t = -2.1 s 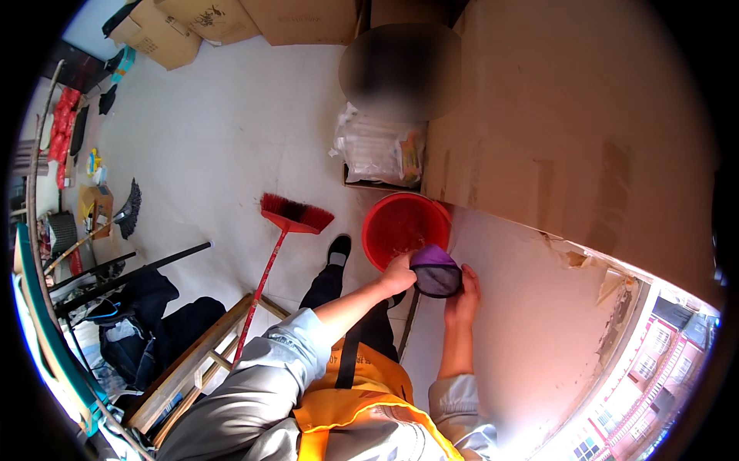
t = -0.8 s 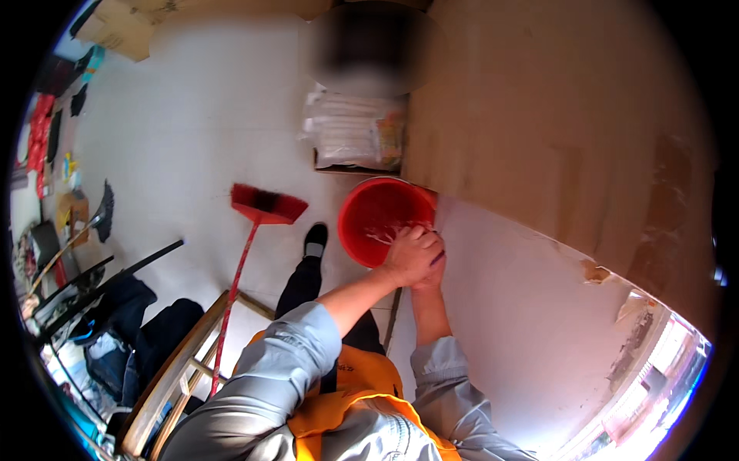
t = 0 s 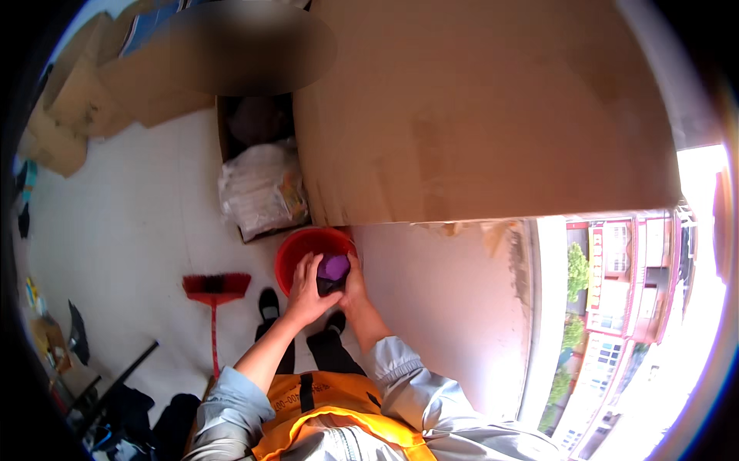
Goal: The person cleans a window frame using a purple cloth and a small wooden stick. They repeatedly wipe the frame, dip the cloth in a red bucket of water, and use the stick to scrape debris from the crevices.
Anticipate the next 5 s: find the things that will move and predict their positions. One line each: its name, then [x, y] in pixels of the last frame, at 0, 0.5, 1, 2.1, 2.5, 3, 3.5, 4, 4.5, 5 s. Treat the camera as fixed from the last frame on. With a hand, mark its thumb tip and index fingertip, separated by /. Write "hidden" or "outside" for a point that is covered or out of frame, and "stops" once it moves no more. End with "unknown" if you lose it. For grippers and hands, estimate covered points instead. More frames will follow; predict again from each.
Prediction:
purple and gray cloth: [333, 273] [382, 298] [582, 222] [488, 154] [498, 365] [498, 444] [493, 161] [535, 378] [517, 211] [485, 202]
left hand: [336, 294]/[319, 254] [380, 337]/[369, 266] [645, 255]/[641, 208] [520, 195]/[534, 177] [519, 391]/[539, 383] outside/[498, 460] [523, 181]/[531, 180] [557, 394]/[563, 381] [538, 284]/[561, 219] [522, 212]/[517, 186]
right hand: [349, 252]/[335, 250] [488, 337]/[481, 330] [511, 442]/[523, 435] [497, 452]/[505, 449] [504, 456]/[515, 456] outside [504, 458]/[510, 457] [504, 453]/[508, 451] stops

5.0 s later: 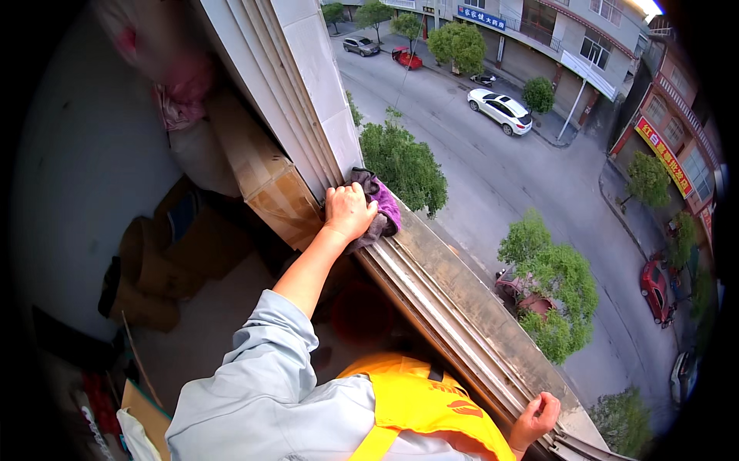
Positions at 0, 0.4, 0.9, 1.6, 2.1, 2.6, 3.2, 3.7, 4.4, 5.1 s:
purple and gray cloth: [378, 211] [394, 234] [404, 238] [384, 235] [384, 235] [384, 235] [384, 235] [384, 235] [380, 230] [405, 240]
small wooden stick: hidden hidden hidden hidden hidden hidden hidden hidden [471, 355] [489, 278]
left hand: [373, 203]/[356, 195] [396, 233]/[391, 217] [401, 230]/[398, 212] [430, 414]/[435, 406] [435, 428]/[447, 420] [439, 422]/[442, 412] [448, 412]/[452, 404] [437, 438]/[442, 433] [395, 272]/[392, 258] [340, 208]/[340, 196]
right hand: [541, 400]/[542, 397] [539, 399]/[541, 395] [521, 408]/[525, 402] [435, 406]/[425, 403] [455, 409]/[448, 402] [456, 404]/[451, 396] [463, 408]/[465, 394] [454, 403]/[455, 397] [461, 354]/[463, 332] [471, 270]/[475, 274]

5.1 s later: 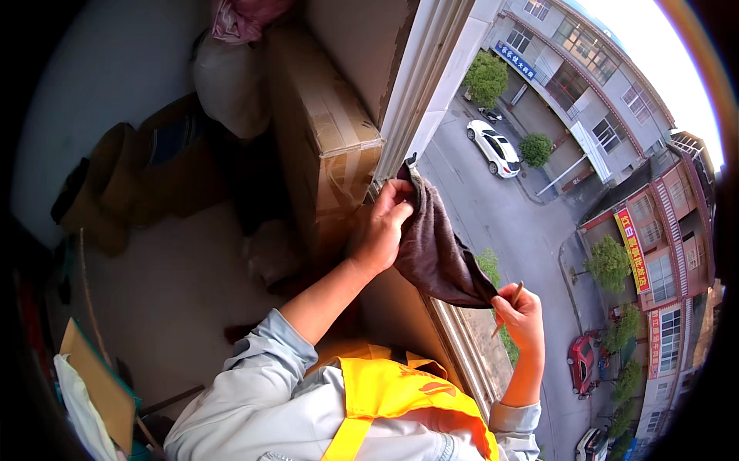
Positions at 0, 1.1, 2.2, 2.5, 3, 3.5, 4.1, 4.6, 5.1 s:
purple and gray cloth: [436, 251] [429, 257] [425, 259] [450, 303] [440, 263] [432, 266] [424, 236] [429, 236] [431, 243]
small wooden stick: [508, 309] [417, 190] [421, 201] [463, 284] [451, 210] [468, 219] [454, 216] [414, 190] hidden
left hand: [409, 203]/[412, 191] [418, 265]/[416, 238] [422, 273]/[419, 247] [437, 341]/[445, 313] [426, 262]/[419, 235] [418, 220]/[416, 202] [418, 254]/[422, 233] [424, 273]/[423, 251] [423, 274]/[423, 254]
right hand: [495, 298]/[497, 303] [419, 188]/[417, 186] [414, 200]/[417, 201] [459, 282]/[459, 282] [449, 203]/[448, 208] [463, 226]/[467, 215] [456, 228]/[455, 211] [422, 193]/[416, 190] [423, 212]/[420, 210]

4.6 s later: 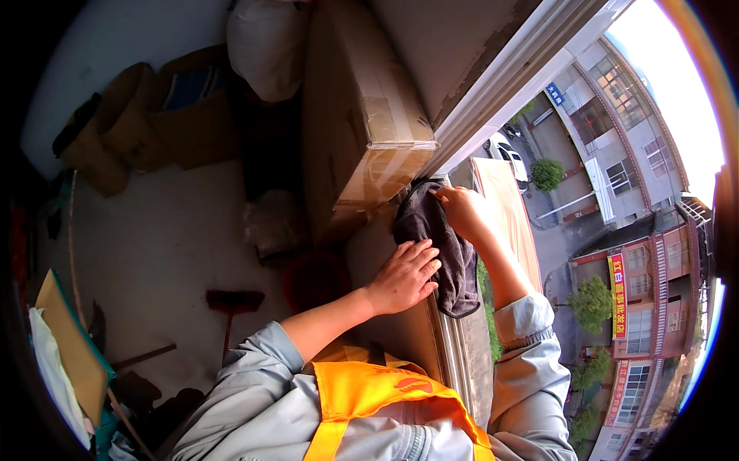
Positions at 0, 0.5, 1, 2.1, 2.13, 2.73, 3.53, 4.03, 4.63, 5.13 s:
purple and gray cloth: [442, 245] [442, 253] [444, 256] [440, 271] [441, 270] [440, 270] [443, 263] [444, 262] [453, 285] [453, 251]
small wooden stick: [440, 196] hidden hidden [437, 227] [433, 220] [435, 226] [436, 234] [418, 190] [454, 321] [453, 343]
left hand: [434, 285]/[438, 263] [433, 286]/[438, 265] [433, 292]/[441, 267] [422, 281]/[433, 269] [422, 281]/[433, 269] [416, 284]/[425, 276] [416, 218]/[414, 206] [376, 287]/[381, 272] [337, 306]/[340, 294] [360, 309]/[362, 297]
right hand: [447, 201]/[441, 197] [444, 221]/[441, 218] [441, 207]/[440, 199] [445, 234]/[441, 222] [440, 226]/[436, 215] [422, 200]/[413, 193] [437, 244]/[437, 226] [427, 200]/[417, 192] [460, 330]/[452, 317] [418, 214]/[414, 203]

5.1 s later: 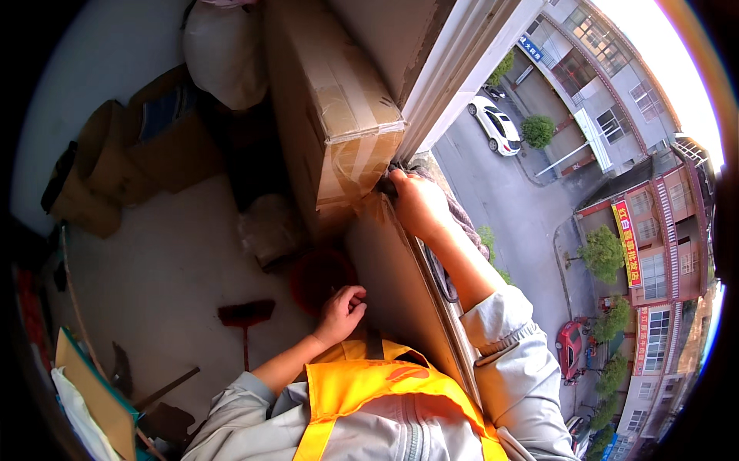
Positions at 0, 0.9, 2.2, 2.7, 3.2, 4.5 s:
purple and gray cloth: [448, 230] [463, 283] [502, 393] [502, 412] [499, 404] [504, 415]
small wooden stick: [463, 327] [468, 366] outside outside outside outside
left hand: [364, 304]/[364, 292] [437, 342]/[457, 331] [502, 425]/[515, 422] [482, 446]/[500, 443] [482, 450]/[496, 445] [505, 451]/[513, 440]
right hand: [404, 198]/[398, 186] [472, 389]/[468, 371] outside outside outside outside

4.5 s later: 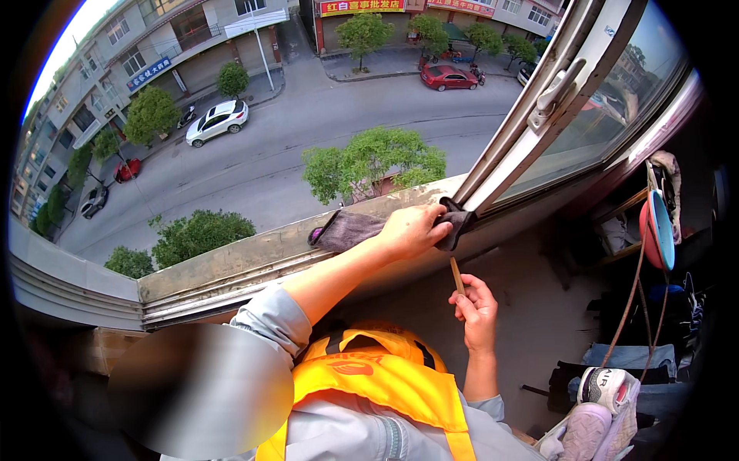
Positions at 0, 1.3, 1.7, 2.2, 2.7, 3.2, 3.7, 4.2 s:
purple and gray cloth: [381, 229] [372, 232] [333, 249] [157, 261] [384, 232] [240, 278] [357, 226] [393, 246]
small wooden stick: [458, 280] [462, 306] [446, 285] [433, 279] [473, 298] [448, 283] [461, 269] [460, 249]
left hand: [441, 226]/[433, 210] [438, 252]/[444, 218] [372, 274]/[370, 250] [161, 257]/[157, 261] [444, 244]/[441, 223] [259, 294]/[251, 286] [372, 231]/[367, 217] [416, 263]/[419, 229]
right hand: [459, 296]/[462, 278] [462, 319]/[465, 304] [447, 298]/[449, 284] [435, 292]/[435, 278] [469, 310]/[473, 296] [447, 295]/[449, 282] [463, 283]/[463, 270] [469, 261]/[464, 249]

